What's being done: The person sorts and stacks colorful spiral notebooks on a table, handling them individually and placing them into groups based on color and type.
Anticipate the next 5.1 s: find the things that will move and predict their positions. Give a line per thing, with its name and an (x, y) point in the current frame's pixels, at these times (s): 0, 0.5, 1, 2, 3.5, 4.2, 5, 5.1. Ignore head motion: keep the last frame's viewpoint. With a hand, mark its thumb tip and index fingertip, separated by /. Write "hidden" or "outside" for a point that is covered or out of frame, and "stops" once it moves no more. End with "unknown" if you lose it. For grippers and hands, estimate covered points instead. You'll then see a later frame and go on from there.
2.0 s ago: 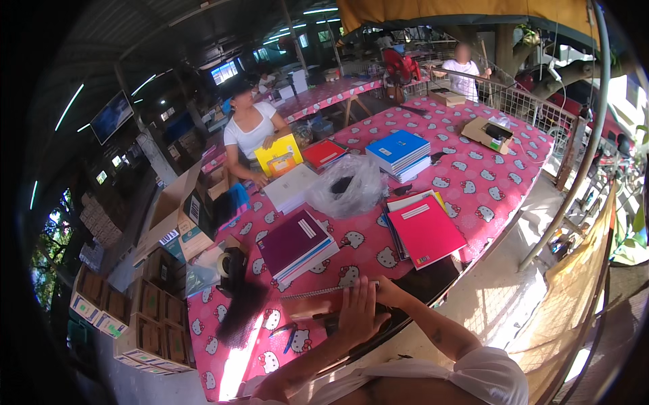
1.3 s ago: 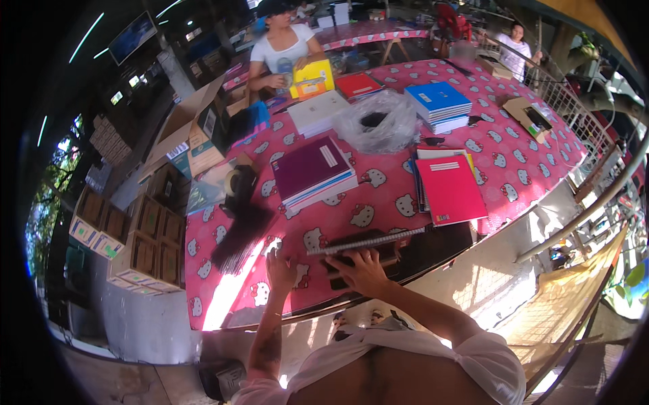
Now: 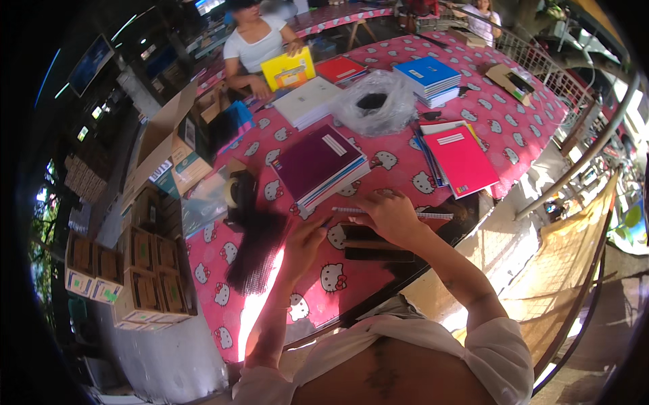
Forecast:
brown spiral notebook: (396, 218) (485, 142) (455, 158) stops
orange spiral notebook: hidden hidden hidden hidden (413, 153) (333, 150) (336, 173) (342, 172)
stack of unbound notebooks: (327, 180) (327, 180) (332, 172) (332, 174) (318, 164) (317, 166) stops
left hand: (328, 234)/(328, 222) (328, 189)/(325, 178) (328, 192)/(325, 181) (325, 185)/(323, 178) (330, 171)/(321, 156) (285, 153)/(287, 145) (321, 201)/(303, 190) (325, 198)/(310, 186)
right hand: (362, 215)/(360, 204) (487, 119)/(483, 111) (365, 169)/(354, 159) (359, 172)/(354, 169) (456, 123)/(453, 121) (358, 112)/(357, 112) (367, 155)/(366, 155) (371, 158)/(372, 154)

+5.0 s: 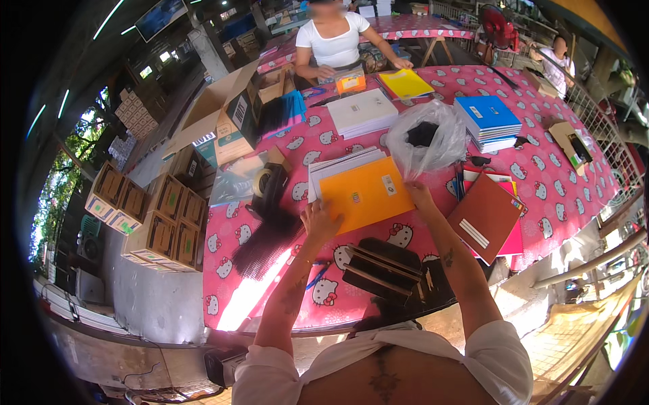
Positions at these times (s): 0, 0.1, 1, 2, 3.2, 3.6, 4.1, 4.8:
orange spiral notebook: (366, 194) (372, 195) (380, 221) (383, 249) (387, 257) (385, 261) stops
left hand: (342, 217)/(329, 201) (347, 216)/(336, 200) (331, 204)/(333, 192) (354, 247)/(355, 232) (312, 261)/(313, 248) (322, 252)/(324, 242) (326, 249)/(324, 235) (324, 246)/(327, 247)
right hand: (403, 185)/(403, 184) (406, 189)/(409, 185) (423, 240)/(432, 219) (401, 271)/(422, 255) (342, 247)/(340, 239) (342, 248)/(340, 240) (344, 253)/(344, 243) (343, 255)/(340, 245)

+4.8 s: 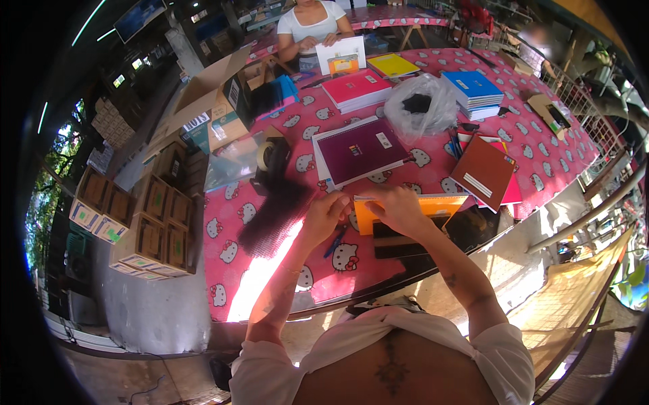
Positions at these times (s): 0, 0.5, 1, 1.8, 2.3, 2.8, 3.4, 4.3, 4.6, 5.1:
orange spiral notebook: (411, 211) (410, 208) (411, 205) (412, 205) (410, 208) (407, 207) (400, 202) (424, 205) (412, 207) (404, 209)
left hand: (347, 200)/(349, 203) (348, 206)/(346, 200) (347, 201)/(346, 205) (355, 204)/(354, 195) (365, 205)/(358, 188) (378, 226)/(363, 198) (382, 225)/(369, 196) (399, 220)/(390, 196) (400, 203)/(394, 195) (400, 203)/(387, 171)
right hand: (369, 206)/(365, 196) (361, 204)/(358, 198) (360, 203)/(359, 201) (368, 203)/(364, 198) (385, 203)/(378, 197) (387, 206)/(380, 196) (399, 202)/(394, 191) (440, 200)/(444, 171) (423, 212)/(417, 202) (422, 212)/(419, 203)

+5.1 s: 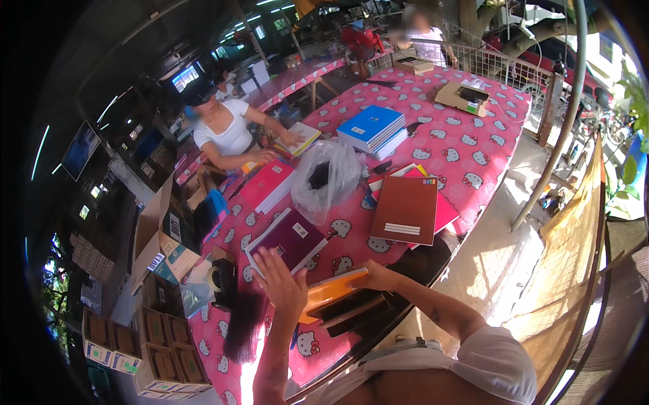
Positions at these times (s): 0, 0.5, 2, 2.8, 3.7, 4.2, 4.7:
orange spiral notebook: (331, 291) (318, 294) (341, 294) (339, 304) (407, 193) (414, 203) (414, 203)
purple spiral notebook: (288, 242) (288, 242) (288, 242) (288, 242) (288, 242) (285, 249) (290, 257)
left hand: (323, 288)/(296, 270) (346, 296)/(324, 273) (301, 331)/(293, 323) (283, 330)/(299, 323) (292, 283)/(285, 271) (296, 269)/(293, 252) (258, 284)/(238, 265)
right hand: (348, 287)/(344, 279) (344, 287)/(338, 276) (330, 338)/(313, 333) (300, 306)/(295, 299) (433, 173)/(435, 171) (348, 241)/(344, 236) (321, 249)/(316, 242)

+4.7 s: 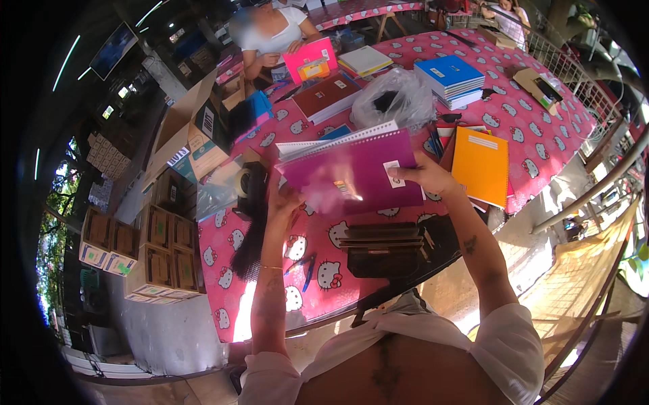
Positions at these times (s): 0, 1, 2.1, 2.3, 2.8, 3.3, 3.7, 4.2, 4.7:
purple spiral notebook: (352, 174) (404, 217) (382, 187) (374, 199) (378, 183) (379, 173) (406, 200) (408, 211) (375, 231)
left hand: (305, 196)/(286, 169) (361, 223)/(362, 207) (349, 195)/(346, 183) (350, 200)/(344, 186) (351, 199)/(344, 183) (349, 195)/(339, 181) (359, 222)/(357, 203) (359, 229)/(358, 213) (353, 247)/(332, 225)
right hand: (392, 176)/(386, 167) (424, 237)/(427, 230) (417, 192)/(424, 180) (405, 207)/(409, 195) (407, 202)/(410, 186) (407, 202)/(409, 186) (434, 234)/(435, 222) (432, 236)/(432, 227) (408, 245)/(425, 224)

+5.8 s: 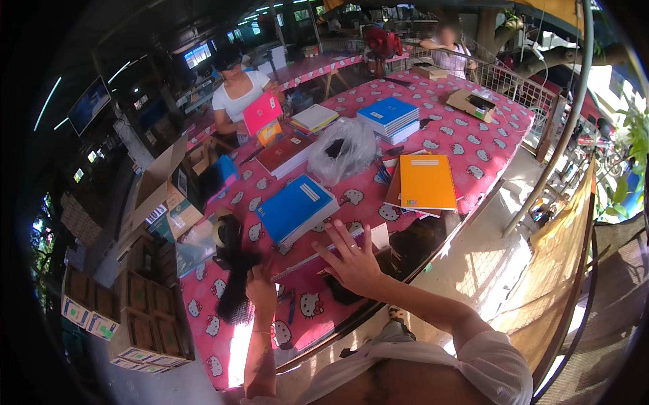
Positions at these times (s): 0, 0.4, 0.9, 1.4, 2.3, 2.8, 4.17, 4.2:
purple spiral notebook: (327, 258) (323, 267) (348, 251) (347, 253) (351, 249) (350, 252) (337, 248) (339, 249)
left hand: (267, 273)/(258, 268) (270, 279)/(273, 275) (303, 280)/(303, 273) (285, 272)/(281, 259) (297, 265)/(294, 260) (301, 264)/(298, 254) (346, 290)/(323, 266) (341, 281)/(317, 258)
right hand: (328, 269)/(323, 243) (348, 256)/(353, 224) (376, 251)/(390, 230) (313, 261)/(310, 253) (314, 259)/(310, 255) (314, 260)/(312, 255) (332, 250)/(329, 244) (336, 250)/(334, 244)

